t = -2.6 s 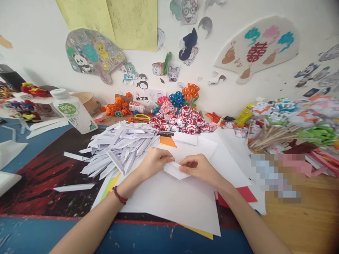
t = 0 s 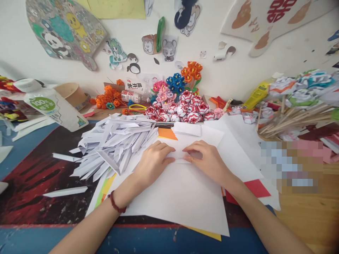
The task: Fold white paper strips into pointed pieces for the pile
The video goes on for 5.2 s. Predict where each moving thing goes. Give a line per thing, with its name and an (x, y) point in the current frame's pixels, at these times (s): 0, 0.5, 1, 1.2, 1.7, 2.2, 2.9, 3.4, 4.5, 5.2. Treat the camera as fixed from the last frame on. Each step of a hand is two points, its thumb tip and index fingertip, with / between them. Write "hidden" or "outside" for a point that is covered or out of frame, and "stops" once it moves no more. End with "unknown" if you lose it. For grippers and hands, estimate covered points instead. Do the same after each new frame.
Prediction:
left hand: (174, 158)/(175, 151) (170, 156)/(174, 152) (170, 156)/(173, 155) (170, 155)/(173, 154) (171, 155)/(177, 155) (172, 159)/(176, 158) (174, 161)/(175, 160) (173, 163)/(173, 163) (179, 160)/(177, 159) (171, 159)/(169, 161)
right hand: (186, 155)/(183, 152) (186, 157)/(182, 152) (187, 157)/(184, 156) (188, 156)/(185, 156) (188, 156)/(183, 156) (188, 157)/(184, 162) (184, 162)/(186, 163) (185, 159)/(188, 163) (183, 159)/(184, 160) (187, 158)/(181, 159)

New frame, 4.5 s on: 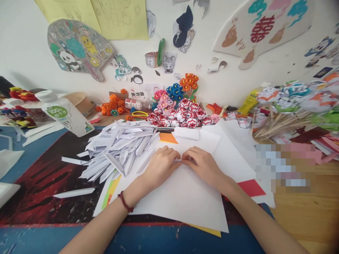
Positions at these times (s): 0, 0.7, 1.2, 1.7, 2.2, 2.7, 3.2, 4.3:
left hand: (180, 162)/(178, 161) (173, 161)/(171, 163) (178, 159)/(175, 159) (177, 159)/(175, 162) (173, 160)/(171, 162) (172, 165)/(170, 166) (178, 160)/(175, 160) (175, 161)/(175, 162)

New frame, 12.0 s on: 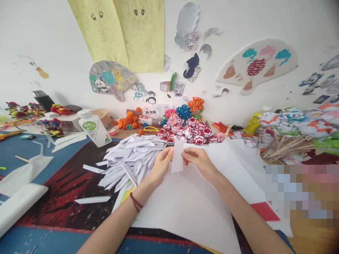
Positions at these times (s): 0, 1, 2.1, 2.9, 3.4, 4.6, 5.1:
white folded paper strip: (178, 156) (177, 154) (186, 163) (185, 165) (183, 171) (184, 166) (187, 165)
left hand: (175, 148)/(184, 153) (180, 152)/(182, 153) (188, 160)/(187, 160) (182, 154)/(182, 154) (182, 156)/(181, 160) (186, 157)/(181, 166) (188, 160)/(182, 168)
right hand: (183, 153)/(180, 155) (186, 150)/(182, 152) (188, 151)/(187, 151) (186, 154)/(186, 155) (184, 158)/(183, 160) (189, 152)/(190, 154) (190, 150)/(190, 152)

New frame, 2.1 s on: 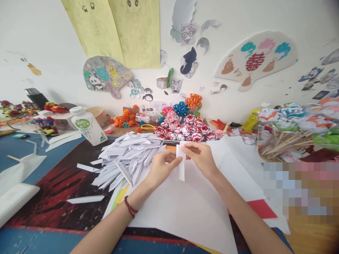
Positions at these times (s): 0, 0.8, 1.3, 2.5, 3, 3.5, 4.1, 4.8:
white folded paper strip: (181, 161) (180, 163) (178, 169) (179, 164) (182, 163) (191, 153) (188, 151) (176, 161)
left hand: (183, 158)/(183, 157) (177, 151)/(178, 151) (177, 153)/(176, 157) (181, 155)/(177, 164) (183, 158)/(177, 166) (187, 164)/(185, 174) (185, 161)/(183, 172) (169, 150)/(170, 152)
right hand: (183, 148)/(182, 148) (181, 152)/(181, 153) (179, 155)/(178, 158) (185, 149)/(185, 152) (186, 147)/(186, 150) (197, 139)/(198, 141) (193, 141)/(184, 143) (177, 156)/(174, 157)

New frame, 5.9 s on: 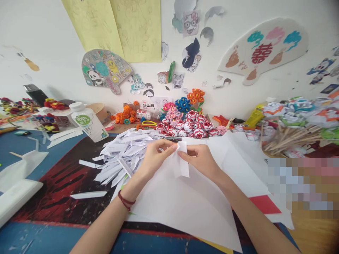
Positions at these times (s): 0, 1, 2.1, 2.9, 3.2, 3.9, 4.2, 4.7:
white folded paper strip: (181, 159) (184, 163) (184, 166) (186, 166) (188, 163) (180, 147) (182, 140) (183, 137)
left hand: (177, 146)/(177, 147) (177, 147)/(174, 154) (177, 148)/(175, 152) (177, 148)/(177, 153) (177, 151)/(177, 155) (173, 144)/(172, 144) (173, 143)/(170, 144) (181, 151)/(179, 154)
right hand: (180, 153)/(182, 158) (180, 153)/(176, 154) (178, 157)/(176, 158) (180, 153)/(178, 156) (182, 150)/(183, 154) (182, 152)/(180, 148) (183, 150)/(180, 151) (186, 144)/(185, 148)

